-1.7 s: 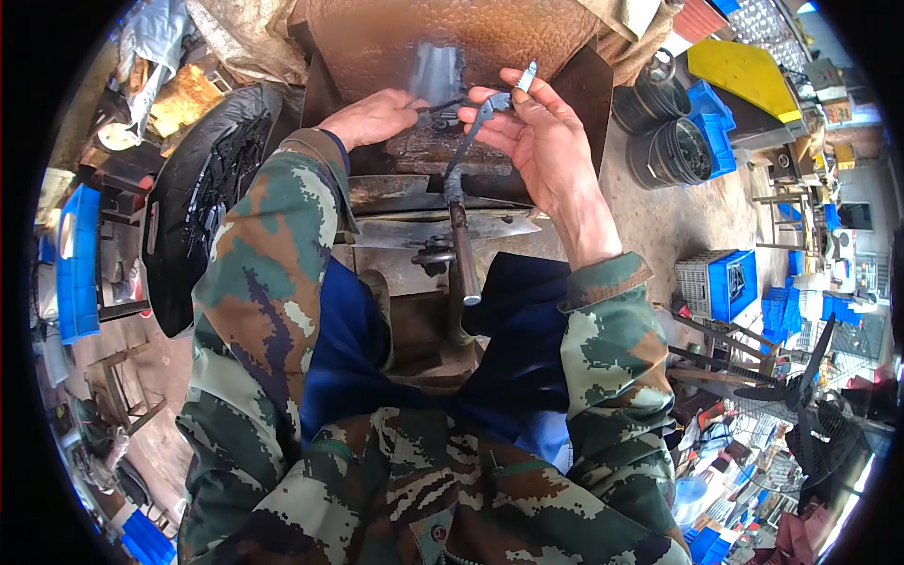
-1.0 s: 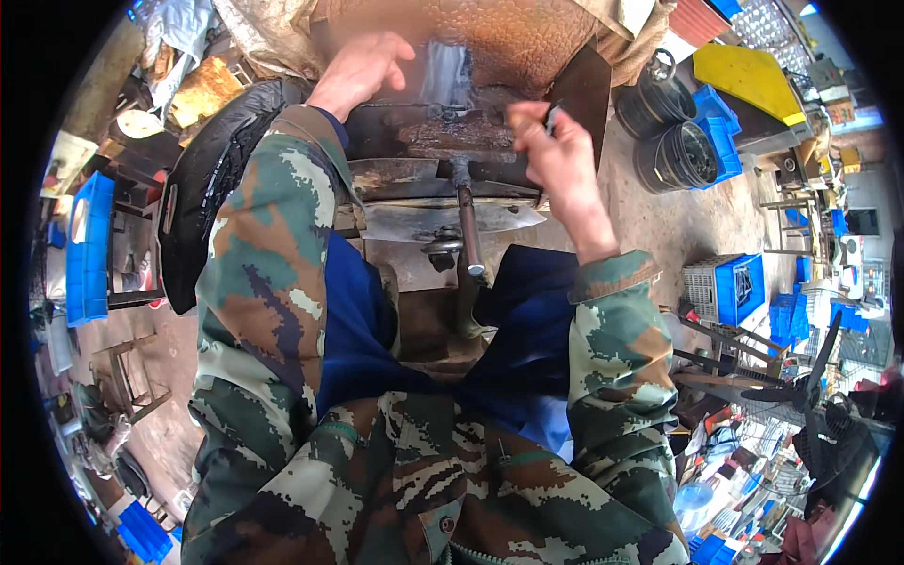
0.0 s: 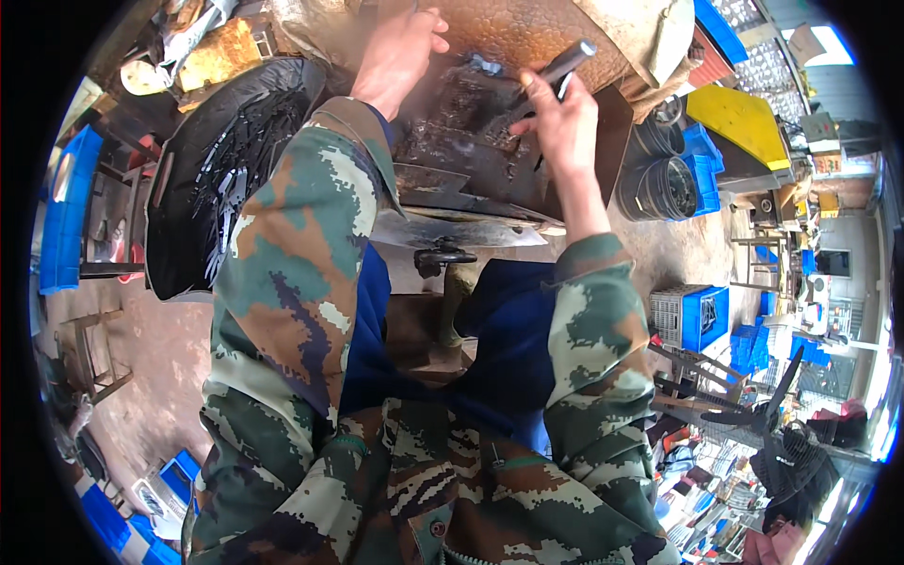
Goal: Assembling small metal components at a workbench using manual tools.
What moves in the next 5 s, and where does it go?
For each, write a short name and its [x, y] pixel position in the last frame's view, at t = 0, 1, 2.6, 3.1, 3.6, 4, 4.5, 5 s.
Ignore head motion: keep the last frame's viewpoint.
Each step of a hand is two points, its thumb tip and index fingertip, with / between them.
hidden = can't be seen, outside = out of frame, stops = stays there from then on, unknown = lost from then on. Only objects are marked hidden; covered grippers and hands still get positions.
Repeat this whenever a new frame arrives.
hinged metal fixture with lever handle: [506, 113] [510, 121] hidden hidden hidden [519, 83] [520, 72] [512, 67]
metal shear half: hidden [485, 160] hidden hidden [404, 259] [419, 234] [452, 184] [513, 100]
left hand: [430, 18]/[441, 28] [496, 164]/[500, 163] [431, 263]/[430, 270] [420, 267]/[426, 273] [419, 250]/[429, 263] [431, 249]/[438, 259] [427, 249]/[434, 252] [513, 121]/[530, 117]
right hand: [526, 75]/[533, 71] [525, 16]/[525, 21] unknown

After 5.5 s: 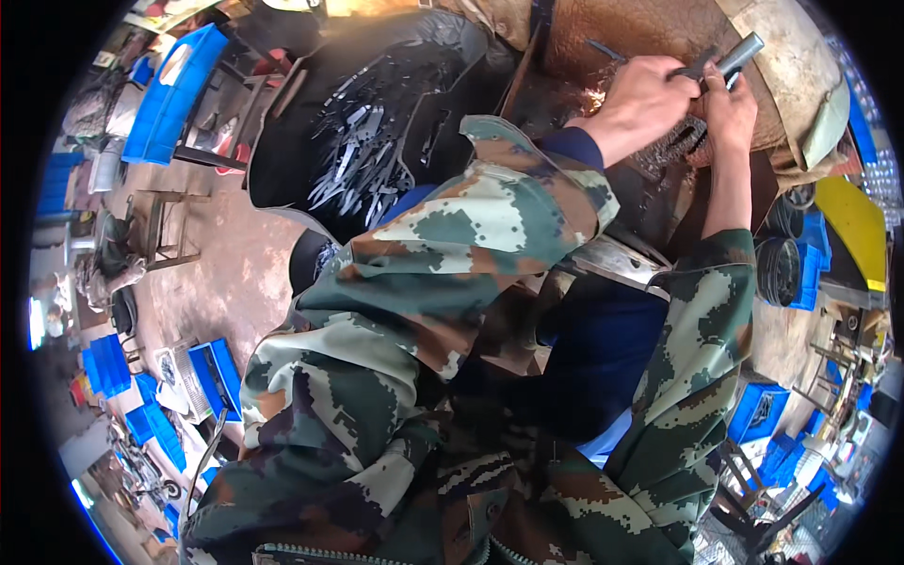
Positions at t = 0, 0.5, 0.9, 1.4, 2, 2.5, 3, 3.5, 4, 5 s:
hinged metal fixture with lever handle: [695, 99] [682, 124] [691, 131] [688, 130] [691, 128] [695, 177] [631, 218] stops
metal shear half: [720, 143] [717, 145] [720, 149] [718, 147] hidden hidden [637, 267] [712, 186] [717, 192] [725, 226]
metal shear half: hidden hidden hidden hidden hidden hidden [640, 146] [655, 161] [685, 149] [711, 181]
metal shear half: [692, 66] hidden hidden hidden hidden [692, 59] [630, 113] [649, 103] [659, 96] [640, 149]
left hand: [702, 94]/[699, 96] [678, 67]/[667, 65] [692, 78]/[679, 70] [696, 76]/[688, 71] [699, 63]/[692, 60] [681, 69]/[672, 78] [618, 120]/[608, 113] [636, 108]/[632, 112] [658, 111]/[657, 117] [619, 131]/[625, 125]
right hand: [712, 66]/[715, 70] [721, 63]/[721, 71] [725, 67]/[725, 75] [723, 64]/[722, 72] [721, 66]/[721, 73] [697, 163]/[699, 154] [629, 272]/[615, 246] [694, 176]/[686, 166] [718, 153]/[710, 144] [751, 184]/[732, 171]

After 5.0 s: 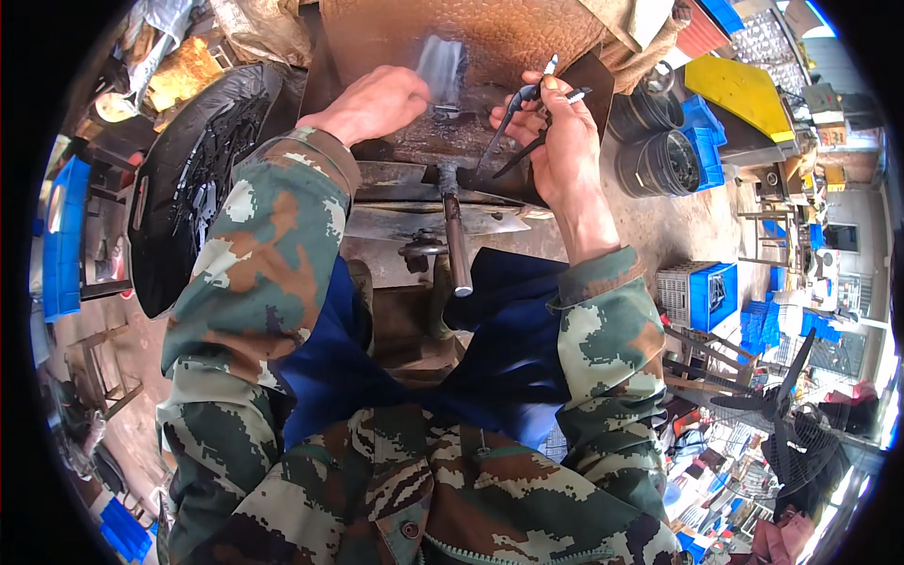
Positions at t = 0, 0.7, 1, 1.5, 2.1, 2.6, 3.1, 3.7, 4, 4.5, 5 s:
hinged metal fixture with lever handle: [448, 177] [448, 177] [447, 175] [470, 103] [465, 60] stops
metal shear half: [544, 134] [511, 198] [520, 157] [537, 81] [534, 5] [531, 3] [530, 2] hidden hidden hidden hidden
metal shear half: [518, 102] [505, 189] [515, 148] [534, 71] [529, 1] outside outside hidden hidden hidden hidden
left hand: [411, 103]/[418, 95] [381, 91]/[376, 93] [384, 84]/[381, 89] [386, 29]/[387, 26] [403, 28]/[403, 30] [404, 33]/[405, 32] [409, 33]/[409, 33] [412, 38]/[414, 37] [415, 38]/[417, 39] stops
right hand: [552, 82]/[528, 81] [488, 192]/[475, 175] [473, 246]/[443, 217] [485, 61]/[494, 56] outside stops

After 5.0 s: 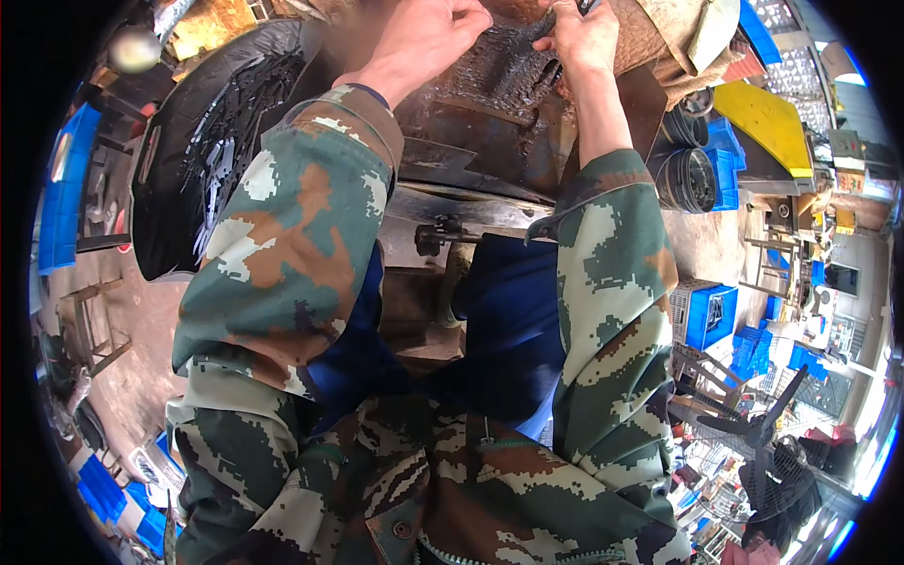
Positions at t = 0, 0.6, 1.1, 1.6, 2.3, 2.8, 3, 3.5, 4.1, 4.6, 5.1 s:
hinged metal fixture with lever handle: [524, 52] [521, 52] [522, 54] [523, 54] [523, 55] [524, 56] [524, 56] [524, 58] [522, 58] [527, 60] [544, 51]
left hand: [483, 20]/[483, 21] [480, 22]/[482, 20] [480, 23]/[484, 21] [481, 23]/[483, 21] [488, 27]/[492, 25] [490, 29]/[490, 28] [490, 29]/[491, 28] [490, 30]/[493, 28] [487, 31]/[489, 30] [491, 27]/[493, 26] [518, 39]/[524, 38]

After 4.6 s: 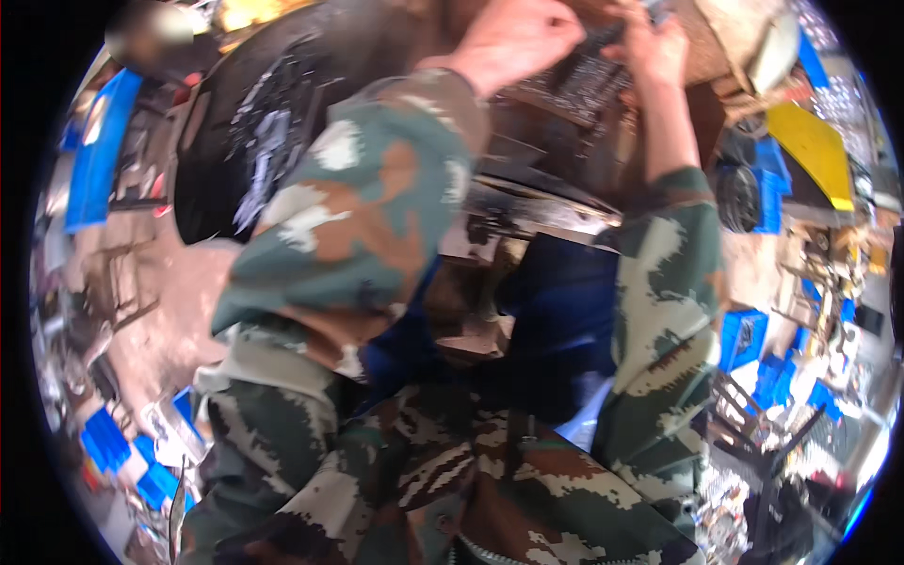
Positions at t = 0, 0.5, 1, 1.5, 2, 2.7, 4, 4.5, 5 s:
hinged metal fixture with lever handle: [596, 64] [615, 57] [622, 53] [629, 52] [575, 119] [555, 166] stops
metal shear half: hidden hidden hidden hidden hidden [644, 137] [687, 121] [654, 135] [653, 139]
metal shear half: hidden hidden hidden hidden hidden [629, 124] [680, 102] [651, 118] [660, 116]
metal shear half: hidden hidden hidden hidden hidden [551, 93] [615, 102] [629, 107] [626, 103]
left hand: [565, 26]/[565, 25] [591, 41]/[595, 41] [600, 42]/[604, 47] [606, 37]/[612, 44] [563, 15]/[561, 16] [515, 77]/[521, 69] [240, 93]/[242, 92] [253, 144]/[244, 140] [225, 144]/[228, 145]
right hand: outside [630, 2]/[632, 12] outside/[627, 11] outside/[629, 13] [581, 117]/[588, 101] [607, 140]/[597, 135] [653, 97]/[634, 83] [659, 86]/[634, 79] [660, 85]/[634, 79]

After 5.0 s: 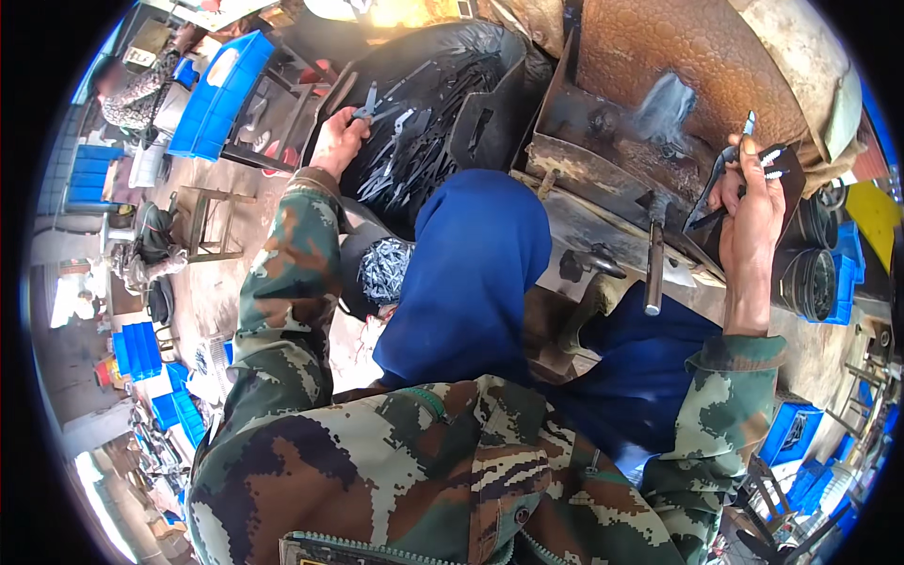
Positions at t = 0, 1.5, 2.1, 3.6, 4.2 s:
hinged metal fixture with lever handle: [658, 208] [658, 208] [658, 208] [689, 151] [701, 111]
metal shear half: [742, 192] [764, 169] [770, 183] hidden hidden
metal shear half: [749, 172] [761, 158] [768, 168] hidden hidden
metal shear half: [723, 161] [742, 148] [750, 161] hidden hidden
metal shear half: [376, 116] [678, 103] [661, 134] hidden hidden
metal shear half: [366, 105] [668, 80] [648, 119] [631, 18] [662, 39]
left hand: [367, 121]/[369, 123] [656, 95]/[659, 97] [636, 124]/[646, 122] [631, 36]/[639, 43] [661, 56]/[665, 73]
right hand: [750, 145]/[730, 137] [737, 142]/[731, 135] [742, 155]/[737, 144] [705, 155]/[714, 147] [722, 67]/[729, 73]

